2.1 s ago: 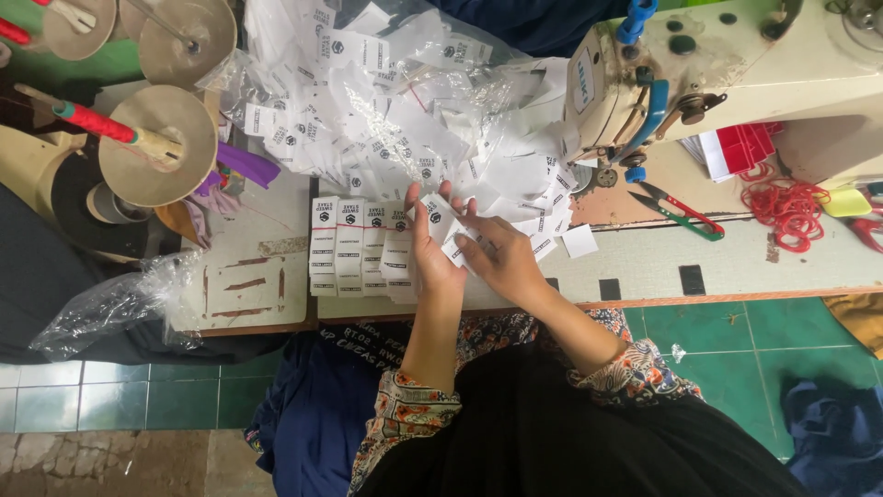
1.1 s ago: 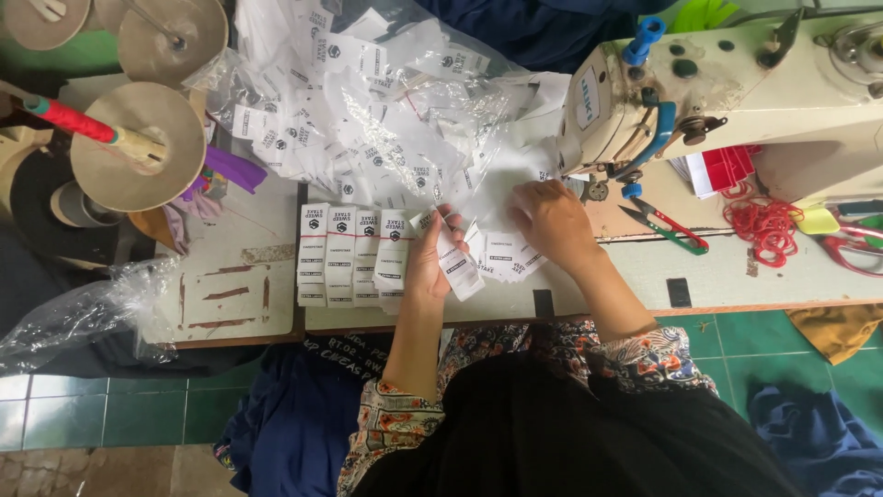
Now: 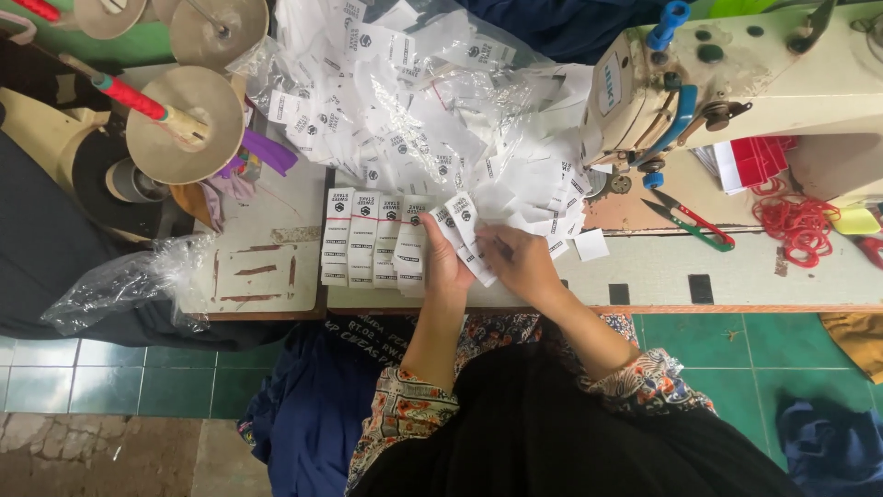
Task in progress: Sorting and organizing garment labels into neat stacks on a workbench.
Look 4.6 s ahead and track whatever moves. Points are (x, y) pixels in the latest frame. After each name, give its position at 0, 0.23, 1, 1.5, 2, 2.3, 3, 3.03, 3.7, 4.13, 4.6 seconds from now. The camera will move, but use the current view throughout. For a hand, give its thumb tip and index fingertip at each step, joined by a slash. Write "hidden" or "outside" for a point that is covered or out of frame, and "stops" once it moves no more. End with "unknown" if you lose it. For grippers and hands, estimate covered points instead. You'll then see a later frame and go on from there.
stack of white garment labels: (464, 244) (459, 236) (472, 249) (477, 256) (481, 254) (481, 256) (483, 258) (483, 258) (486, 265) (487, 263) (473, 246)
left hand: (424, 215)/(464, 196) (432, 215)/(466, 198) (424, 214)/(461, 205) (429, 207)/(479, 199) (473, 217)/(483, 203) (473, 217)/(481, 203) (445, 199)/(494, 195) (443, 199)/(492, 195) (492, 235)/(492, 227) (483, 221)/(485, 218) (447, 212)/(461, 210)
right hand: (485, 247)/(478, 240) (473, 250)/(465, 241) (515, 199)/(504, 197) (475, 212)/(463, 208) (538, 214)/(536, 198) (546, 204)/(541, 198) (473, 211)/(458, 212) (470, 212)/(456, 213) (455, 203)/(458, 217) (461, 206)/(462, 217) (471, 232)/(476, 208)

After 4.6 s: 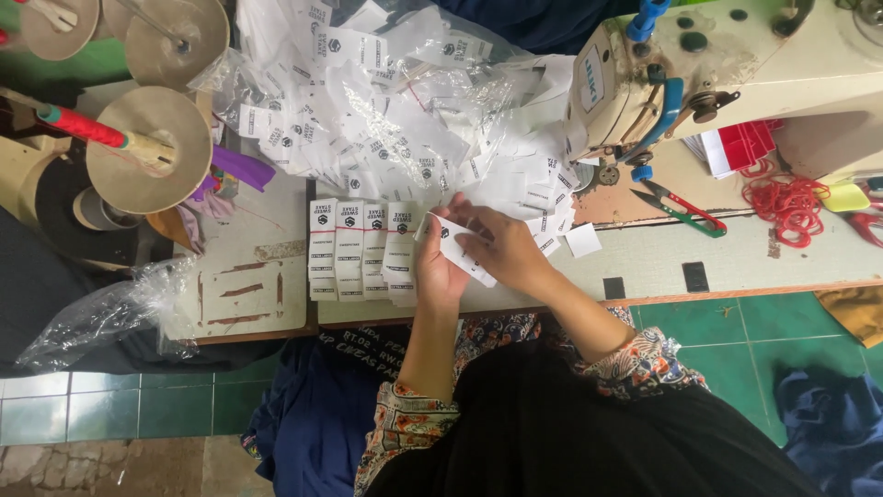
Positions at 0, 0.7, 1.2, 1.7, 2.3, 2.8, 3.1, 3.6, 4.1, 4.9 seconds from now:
left hand: (431, 217)/(446, 213) (429, 215)/(439, 213) (422, 213)/(432, 212) (420, 216)/(441, 201) (432, 215)/(454, 216) (430, 212)/(461, 207) (421, 215)/(463, 204) (463, 215)/(473, 208) (451, 214)/(467, 217) (447, 210)/(466, 208)
right hand: (458, 236)/(460, 210) (452, 253)/(456, 232) (463, 251)/(482, 251) (466, 250)/(463, 231) (510, 198)/(520, 168) (480, 215)/(479, 216) (463, 263)/(461, 266) (443, 218)/(440, 202) (501, 179)/(491, 174) (503, 202)/(497, 197)

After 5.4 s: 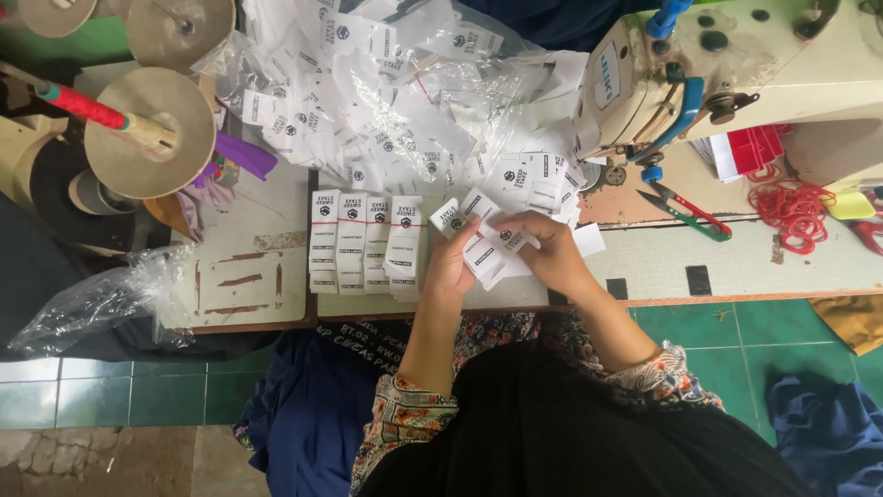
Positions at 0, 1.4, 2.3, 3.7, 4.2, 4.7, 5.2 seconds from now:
left hand: (485, 219)/(481, 204) (481, 215)/(474, 203) (443, 208)/(456, 209) (445, 208)/(447, 188) (461, 209)/(475, 195) (445, 209)/(478, 196) (475, 219)/(470, 195)
right hand: (513, 243)/(493, 228) (503, 234)/(498, 231) (537, 198)/(528, 192) (505, 248)/(494, 225) (550, 189)/(547, 186) (503, 247)/(498, 247) (524, 189)/(531, 164)

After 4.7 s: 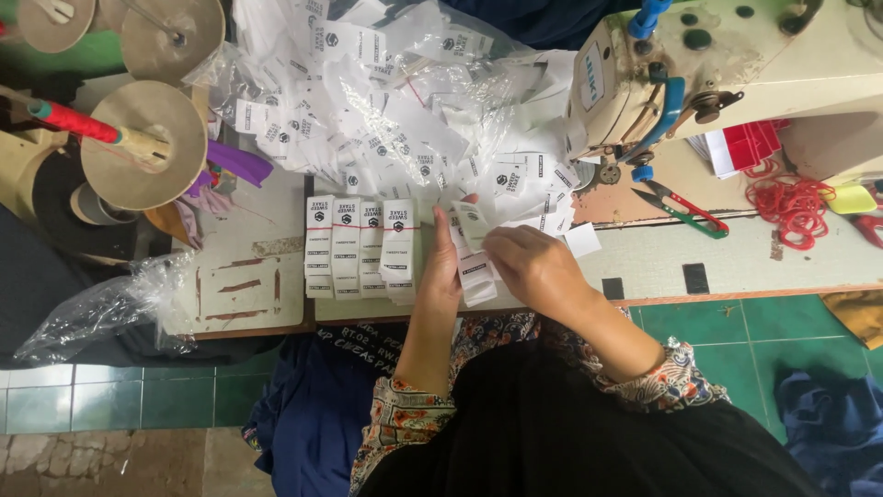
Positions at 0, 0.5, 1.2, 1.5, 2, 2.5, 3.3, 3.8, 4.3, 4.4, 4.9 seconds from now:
stack of white garment labels: (472, 265) (474, 266) (474, 264) (474, 269) (460, 251) (468, 260) stops
left hand: (437, 212)/(471, 198) (468, 221)/(463, 197) (454, 209)/(468, 196) (433, 205)/(481, 199) (435, 213)/(448, 194) (449, 213)/(450, 195) (412, 207)/(455, 191) (450, 214)/(440, 193) (438, 212)/(450, 200) stops
right hand: (492, 249)/(487, 250) (515, 190)/(521, 165) (481, 240)/(465, 230) (451, 230)/(442, 203) (455, 277)/(467, 273) (501, 216)/(489, 199) (465, 219)/(458, 214) (491, 217)/(490, 214) (495, 189)/(501, 166) (489, 197)/(499, 167) (503, 182)/(487, 165)

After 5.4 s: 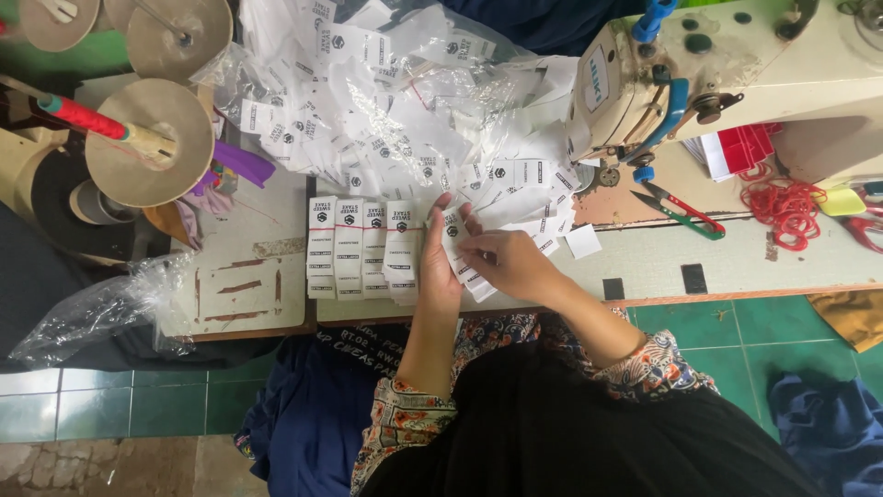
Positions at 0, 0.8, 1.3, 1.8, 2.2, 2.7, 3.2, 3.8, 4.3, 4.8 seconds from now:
left hand: (431, 212)/(444, 199) (431, 211)/(449, 205) (399, 219)/(436, 195) (437, 210)/(439, 198) (442, 211)/(447, 200) (414, 216)/(445, 203) (422, 209)/(434, 198) (427, 208)/(435, 197) (426, 212)/(425, 199) (415, 212)/(442, 198)
right hand: (467, 257)/(460, 251) (525, 173)/(515, 166) (469, 239)/(462, 229) (482, 262)/(469, 255) (517, 188)/(521, 173) (468, 239)/(444, 231) (461, 240)/(466, 213) (471, 251)/(471, 222) (472, 270)/(462, 240) (526, 228)/(512, 212)

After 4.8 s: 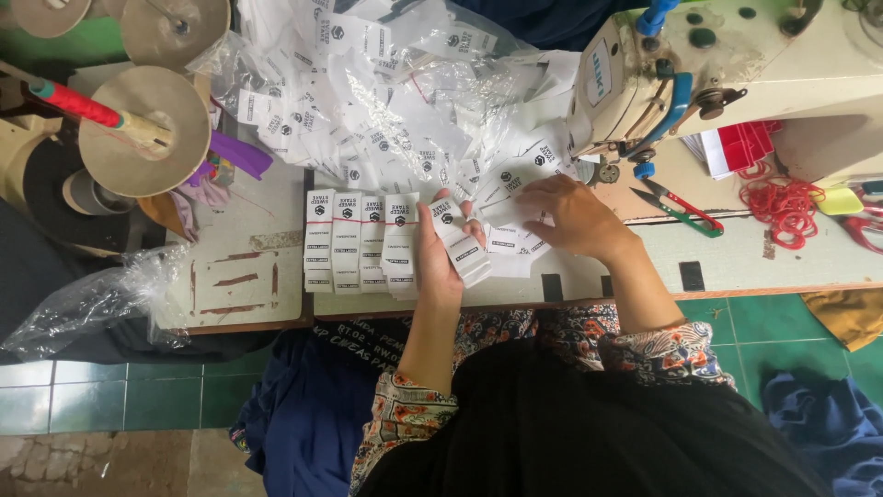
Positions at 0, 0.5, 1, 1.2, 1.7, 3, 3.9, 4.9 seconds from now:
left hand: (415, 206)/(443, 194) (417, 207)/(444, 191) (446, 209)/(445, 191) (445, 208)/(444, 190) (441, 206)/(450, 192) (414, 207)/(443, 199) (417, 202)/(445, 190) (428, 201)/(449, 194)
right hand: (526, 224)/(513, 208) (478, 218)/(471, 187) (531, 189)/(522, 176) (524, 181)/(519, 179) (503, 196)/(492, 197) (534, 202)/(538, 182) (527, 198)/(529, 188) (508, 179)/(506, 171)

